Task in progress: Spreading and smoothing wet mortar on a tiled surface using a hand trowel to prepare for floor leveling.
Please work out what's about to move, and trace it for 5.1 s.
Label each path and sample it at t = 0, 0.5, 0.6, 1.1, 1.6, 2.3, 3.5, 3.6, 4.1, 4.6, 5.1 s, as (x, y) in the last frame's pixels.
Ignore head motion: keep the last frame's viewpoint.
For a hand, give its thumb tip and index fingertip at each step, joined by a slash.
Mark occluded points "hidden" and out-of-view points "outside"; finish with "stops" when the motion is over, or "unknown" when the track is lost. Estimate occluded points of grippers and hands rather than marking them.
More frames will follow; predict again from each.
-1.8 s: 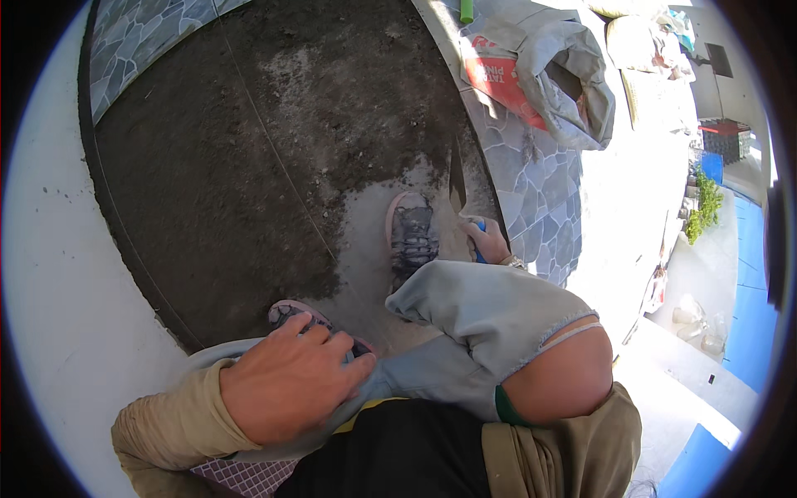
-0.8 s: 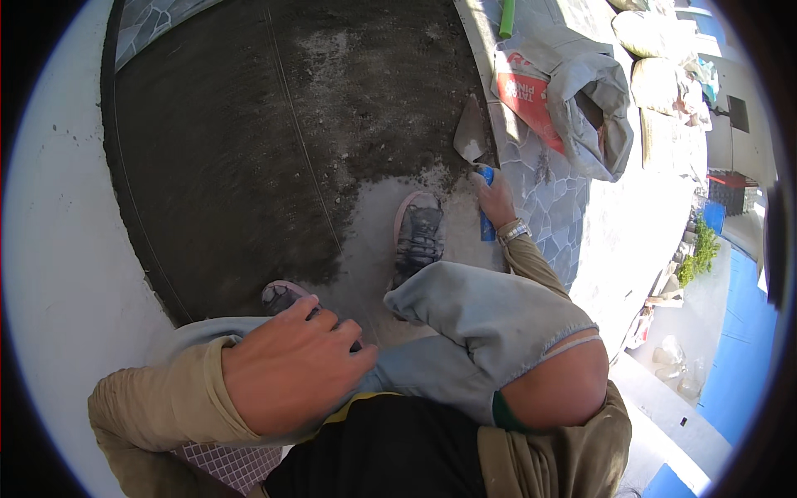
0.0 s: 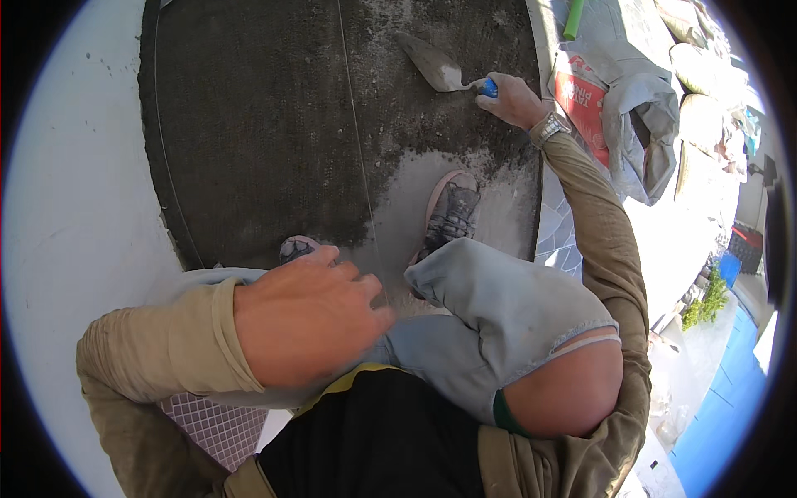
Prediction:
steel trowel with blue handle: (448, 77) (443, 129) (450, 147) (438, 113) (433, 132) (440, 164) (505, 131) (496, 131) (512, 54) (441, 59) (392, 106)
left hand: (356, 347)/(374, 316) (350, 341)/(365, 315) (349, 342)/(365, 316) (357, 353)/(375, 324) (354, 361)/(370, 335) (351, 351)/(370, 324) (356, 346)/(384, 315) (358, 348)/(387, 317) (367, 315)/(374, 291) (354, 303)/(365, 277) (361, 303)/(361, 289)
right hand: (485, 100)/(491, 94) (495, 125)/(495, 118) (502, 137)/(501, 130) (486, 124)/(488, 116) (486, 138)/(483, 128) (484, 166)/(483, 153) (525, 166)/(530, 163) (521, 164)/(526, 160) (522, 85)/(531, 82) (476, 98)/(481, 88) (443, 129)/(442, 117)

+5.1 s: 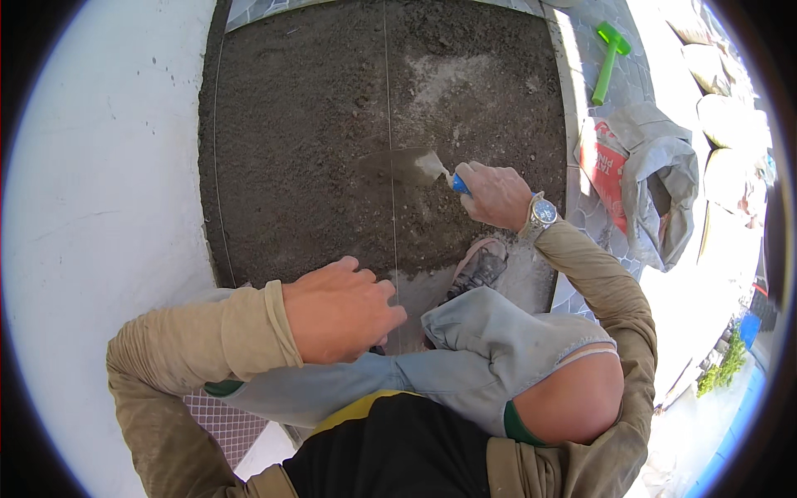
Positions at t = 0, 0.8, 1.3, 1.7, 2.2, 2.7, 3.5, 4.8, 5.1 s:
steel trowel with blue handle: (426, 167) (484, 63) (504, 102) (542, 133) (540, 180) (537, 162) (492, 99) (515, 143) (498, 80)
left hand: (372, 340)/(374, 327) (373, 328)/(382, 306) (368, 327)/(385, 306) (360, 330)/(384, 308) (360, 336)/(384, 311) (365, 327)/(383, 307) (373, 321)/(388, 299) (365, 300)/(380, 276) (359, 270)/(370, 245)
right hand: (470, 192)/(470, 181) (500, 94)/(508, 90) (514, 135)/(523, 135) (545, 161)/(552, 163) (533, 201)/(531, 214) (529, 189)/(530, 200) (510, 129)/(522, 128) (494, 138)/(489, 146) (477, 63)/(470, 70)

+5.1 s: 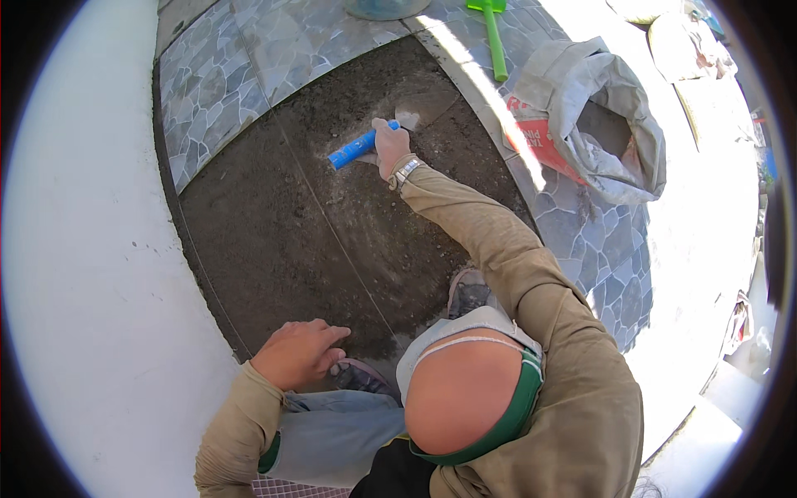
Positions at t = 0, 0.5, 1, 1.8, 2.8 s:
steel trowel with blue handle: (401, 122) (399, 111) (388, 77) (384, 104) (450, 129)
left hand: (341, 357)/(345, 333) (343, 352)/(345, 329) (340, 351)/(342, 329) (329, 355)/(332, 332) (410, 466)/(423, 451)
right hand: (374, 120)/(374, 129) (375, 111)/(371, 127) (371, 85)/(371, 97) (395, 116)/(413, 122) (461, 185)/(465, 185)

